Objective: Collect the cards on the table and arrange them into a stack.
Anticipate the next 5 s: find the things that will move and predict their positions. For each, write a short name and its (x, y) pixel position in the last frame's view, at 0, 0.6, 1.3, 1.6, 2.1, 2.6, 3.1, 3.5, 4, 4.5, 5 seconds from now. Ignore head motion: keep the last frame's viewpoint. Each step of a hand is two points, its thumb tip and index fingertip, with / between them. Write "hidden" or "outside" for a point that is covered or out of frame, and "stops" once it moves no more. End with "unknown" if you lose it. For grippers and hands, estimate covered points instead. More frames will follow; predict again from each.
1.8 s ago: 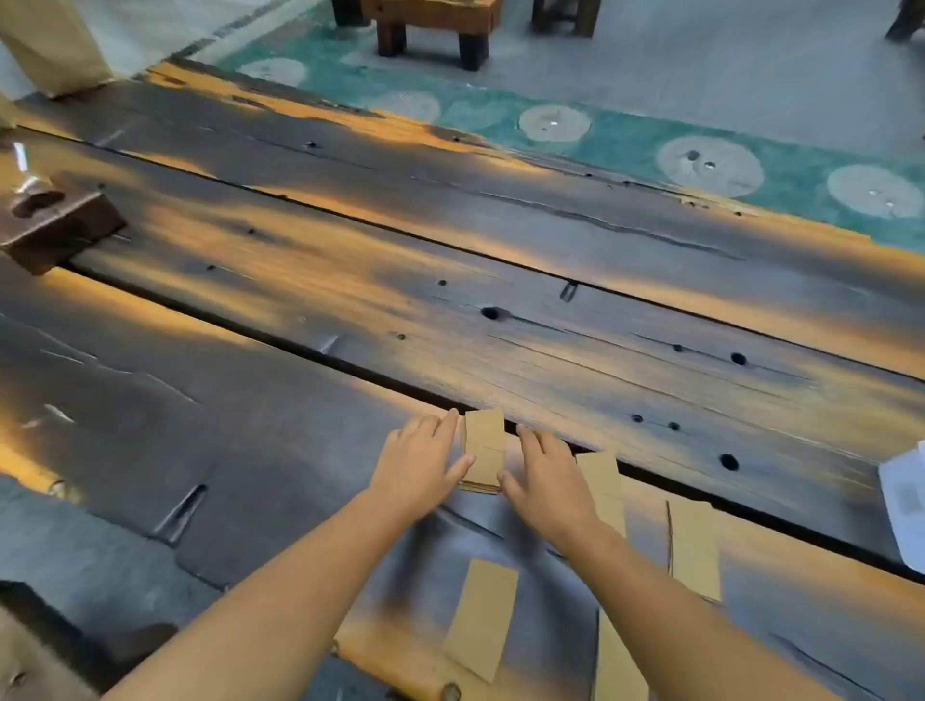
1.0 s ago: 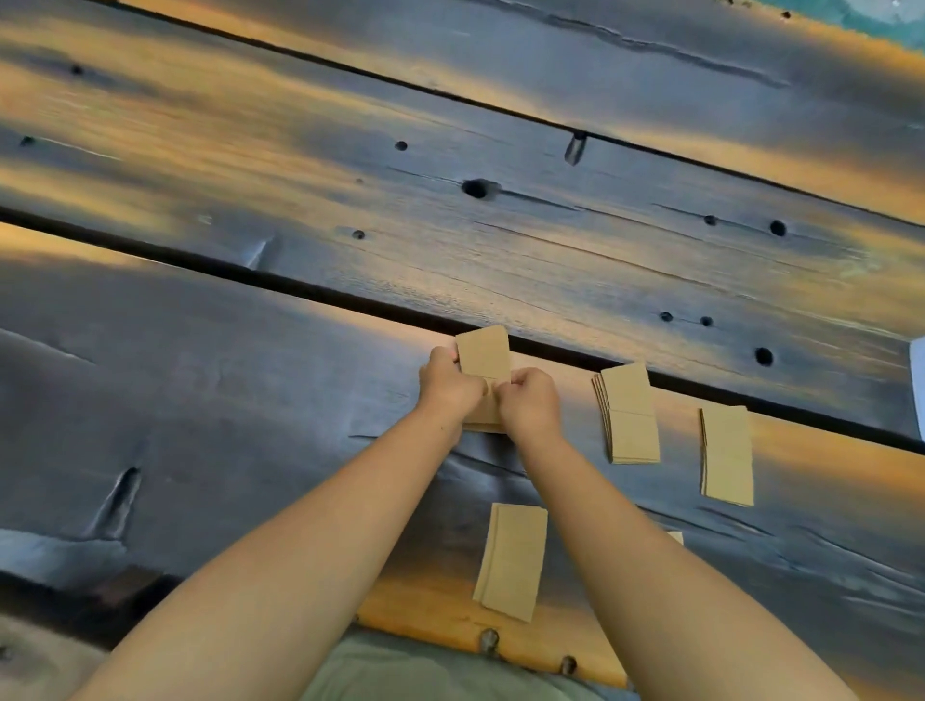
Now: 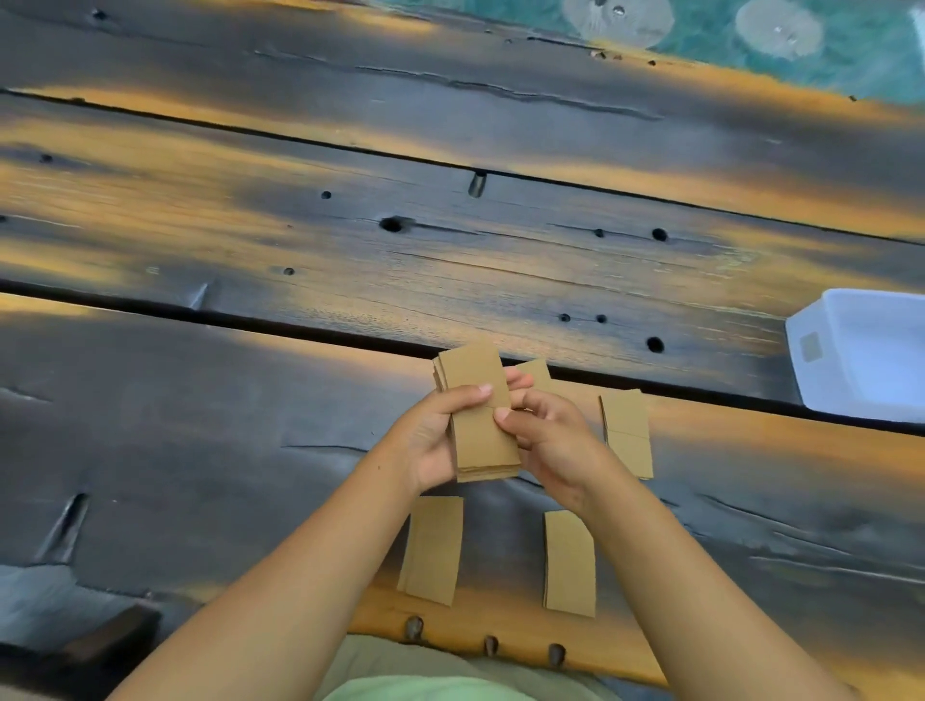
stack of brown cards: (478, 412) (506, 422) (479, 420) (483, 426) (491, 435) (520, 473) (561, 472) (574, 456) (583, 437) (585, 431) (576, 460)
small pile of brown cards: (535, 379) (535, 379) (527, 408) (529, 410) (569, 409) (563, 454) (568, 463) hidden hidden hidden hidden
small pile of brown cards: (629, 432) (629, 432) (629, 432) (629, 432) (629, 432) (629, 432) (629, 432) (629, 432) (626, 435) (625, 439) (614, 447)
left hand: (500, 395)/(523, 381) (526, 402)/(534, 394) (494, 415)/(495, 401) (499, 419)/(500, 409) (516, 406)/(514, 409) (573, 436)/(559, 430) (606, 453)/(609, 446) (594, 447)/(586, 432) (601, 428)/(585, 419) (604, 423)/(597, 412) (616, 437)/(604, 427)
right hand: (496, 416)/(483, 410) (552, 417)/(553, 430) (544, 407)/(556, 392) (550, 416)/(544, 410) (591, 414)/(588, 405) (586, 454)/(584, 441) (590, 460)/(573, 436) (625, 444)/(621, 425) (659, 439)/(652, 426) (644, 437)/(641, 432) (635, 445)/(628, 438)

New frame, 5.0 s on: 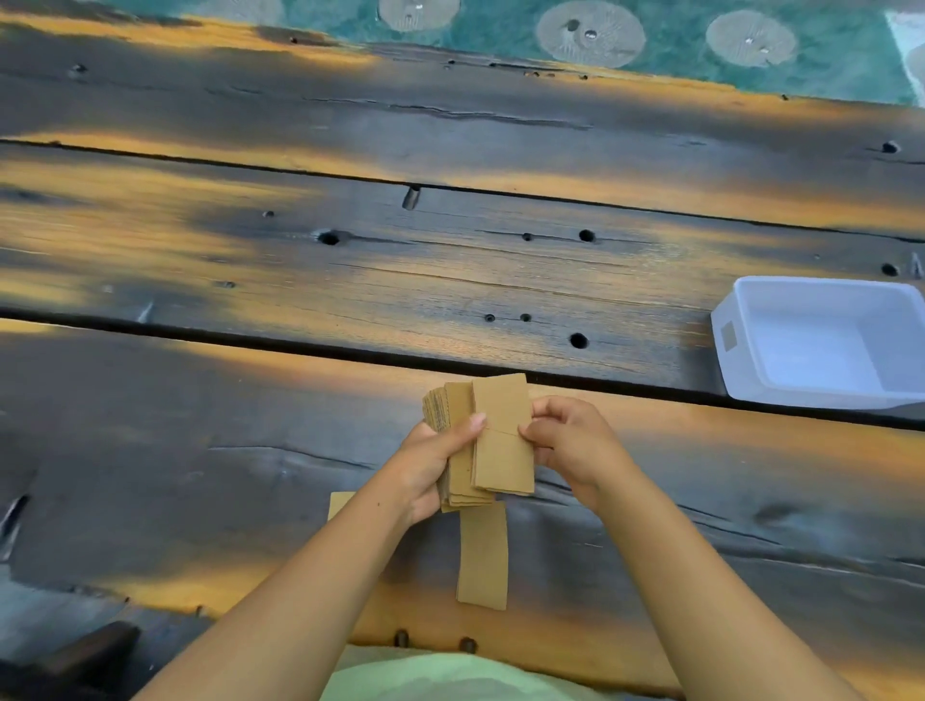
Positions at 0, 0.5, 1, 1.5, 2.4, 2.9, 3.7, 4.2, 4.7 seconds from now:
stack of brown cards: (454, 445) (347, 473) (282, 518) (282, 535) (291, 545) (275, 520) (399, 557) (426, 560) (418, 564)
small pile of brown cards: (503, 434) (357, 470) hidden hidden hidden hidden hidden hidden hidden
small pile of brown cards: (340, 504) (340, 504) (340, 504) (340, 504) (347, 549) (317, 522) (404, 556) hidden hidden
left hand: (488, 420)/(492, 414) (365, 458)/(384, 439) (293, 509)/(304, 495) (294, 529)/(292, 516) (297, 545)/(320, 531) (300, 507)/(314, 491) (415, 549)/(409, 531) (439, 554)/(439, 538) (428, 555)/(435, 542)
right hand: (521, 431)/(511, 423) (374, 456)/(372, 450) (318, 491)/(337, 480) (369, 547)/(389, 527) (371, 550)/(374, 544) (342, 517)/(341, 514) (419, 547)/(442, 538) (509, 563)/(509, 554) (504, 559)/(501, 553)

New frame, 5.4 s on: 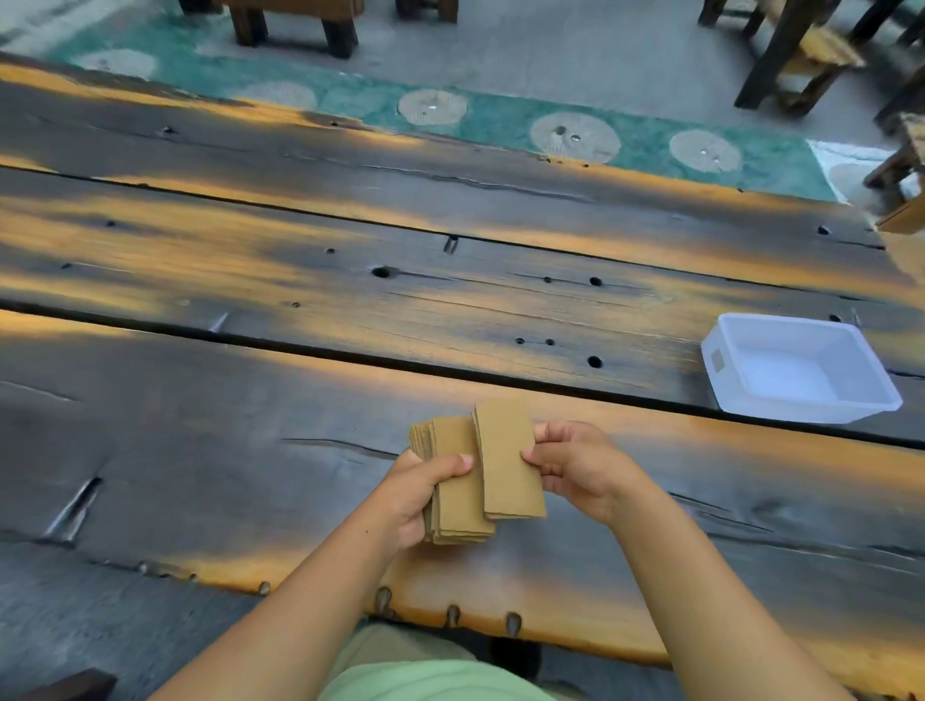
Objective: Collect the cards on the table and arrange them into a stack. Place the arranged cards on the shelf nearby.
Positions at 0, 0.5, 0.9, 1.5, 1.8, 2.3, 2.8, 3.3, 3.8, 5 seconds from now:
stack of brown cards: (454, 480) (490, 486) (471, 462) (479, 404) (504, 393) (507, 406) (509, 397) (543, 399) (921, 607) hidden
small pile of brown cards: (510, 460) (502, 484) hidden hidden hidden hidden hidden hidden hidden hidden
left hand: (470, 465)/(465, 452) (524, 460)/(515, 453) (474, 448)/(477, 438) (493, 396)/(486, 366) (466, 375)/(461, 350) (462, 345)/(465, 365) (469, 328)/(465, 349) (516, 333)/(507, 353) outside/(894, 526) unknown
right hand: (523, 458)/(511, 449) (512, 478)/(520, 477) (492, 456)/(497, 472) (504, 416)/(482, 401) (524, 399)/(533, 381) (515, 399)/(519, 374) (520, 391)/(529, 359) (557, 391)/(568, 365) outside unknown

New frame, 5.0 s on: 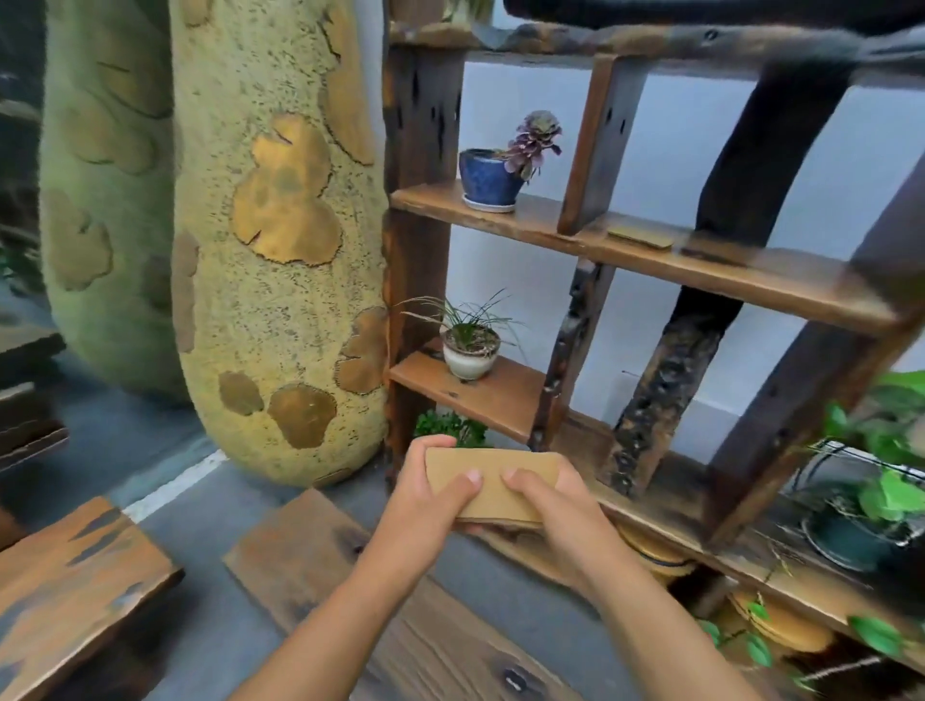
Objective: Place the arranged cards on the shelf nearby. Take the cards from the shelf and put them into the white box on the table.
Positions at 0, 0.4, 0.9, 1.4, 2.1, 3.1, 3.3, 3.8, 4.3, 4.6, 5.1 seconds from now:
stack of brown cards: (491, 487) (561, 371) (663, 258) (659, 203) (649, 226) (668, 220) (684, 235) (821, 488) hidden hidden hidden
left hand: (478, 475)/(462, 445) (544, 357)/(538, 335) (642, 245)/(641, 245) (647, 189)/(630, 197) (641, 210)/(625, 216) (650, 216)/(646, 217) (661, 226)/(663, 218) (811, 473)/(808, 458) unknown
right hand: (504, 473)/(508, 462) (582, 366)/(586, 361) (680, 254)/(681, 260) (669, 198)/(682, 210) (662, 215)/(677, 237) (675, 222)/(683, 231) (692, 238)/(708, 238) (836, 497)/(880, 515) unknown

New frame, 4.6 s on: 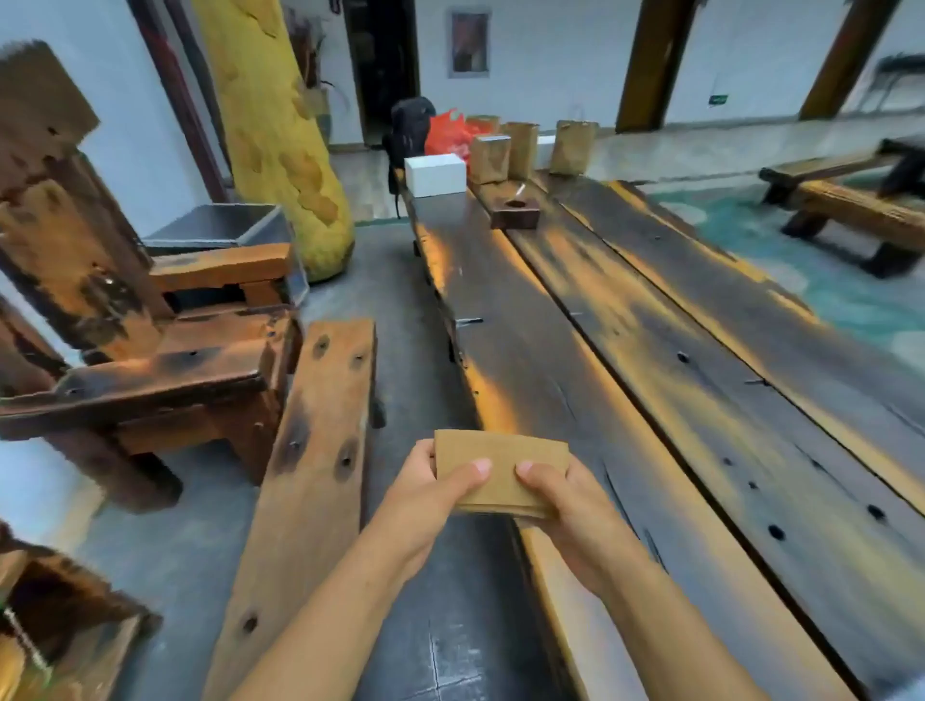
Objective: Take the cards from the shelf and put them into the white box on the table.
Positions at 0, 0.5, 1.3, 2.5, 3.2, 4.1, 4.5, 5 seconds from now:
stack of brown cards: (500, 473) (641, 492) outside outside outside outside outside outside
left hand: (489, 470)/(466, 449) (632, 470)/(625, 457) outside outside outside outside outside outside
right hand: (518, 472)/(513, 454) (657, 495)/(670, 487) outside outside outside outside outside outside

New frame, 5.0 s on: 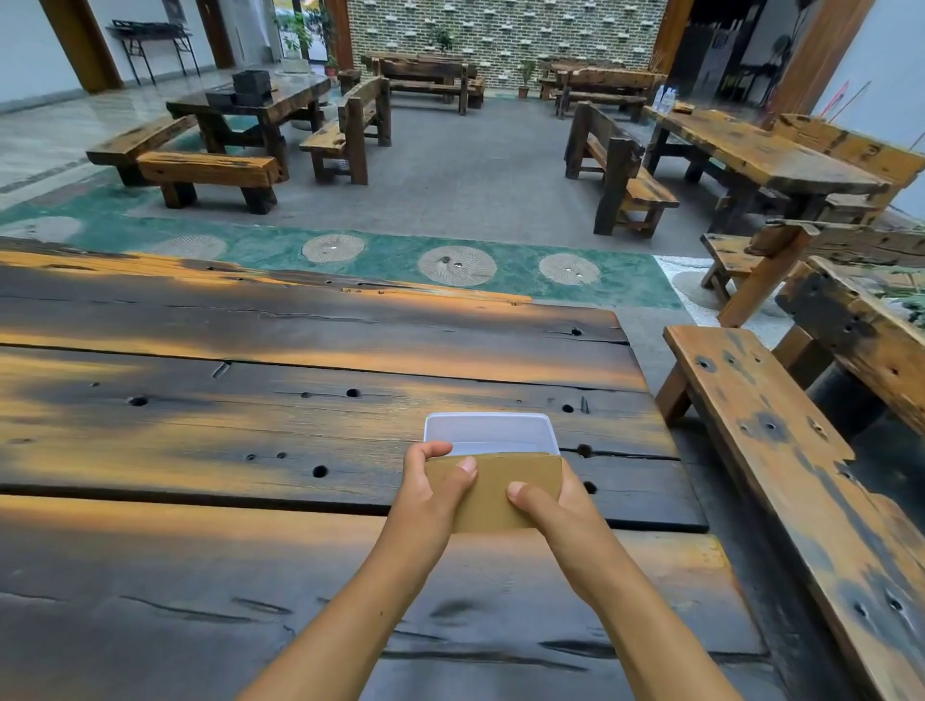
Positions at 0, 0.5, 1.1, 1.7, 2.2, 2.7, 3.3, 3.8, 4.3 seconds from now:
stack of brown cards: (494, 491) (483, 536) (523, 507) (494, 530) (459, 483) (483, 447) (485, 444) (484, 441) (487, 429)
left hand: (475, 460)/(460, 446) (509, 535)/(512, 468) (543, 496)/(528, 456) (522, 536)/(499, 446) (467, 481)/(472, 445) (467, 456)/(468, 447) (470, 443)/(470, 440) (467, 440)/(469, 445) (469, 433)/(458, 438)
right hand: (512, 489)/(507, 461) (495, 522)/(492, 477) (525, 462)/(505, 452) (520, 519)/(513, 490) (479, 473)/(484, 466) (497, 443)/(503, 438) (499, 445)/(499, 440) (496, 439)/(497, 444) (503, 433)/(516, 438)

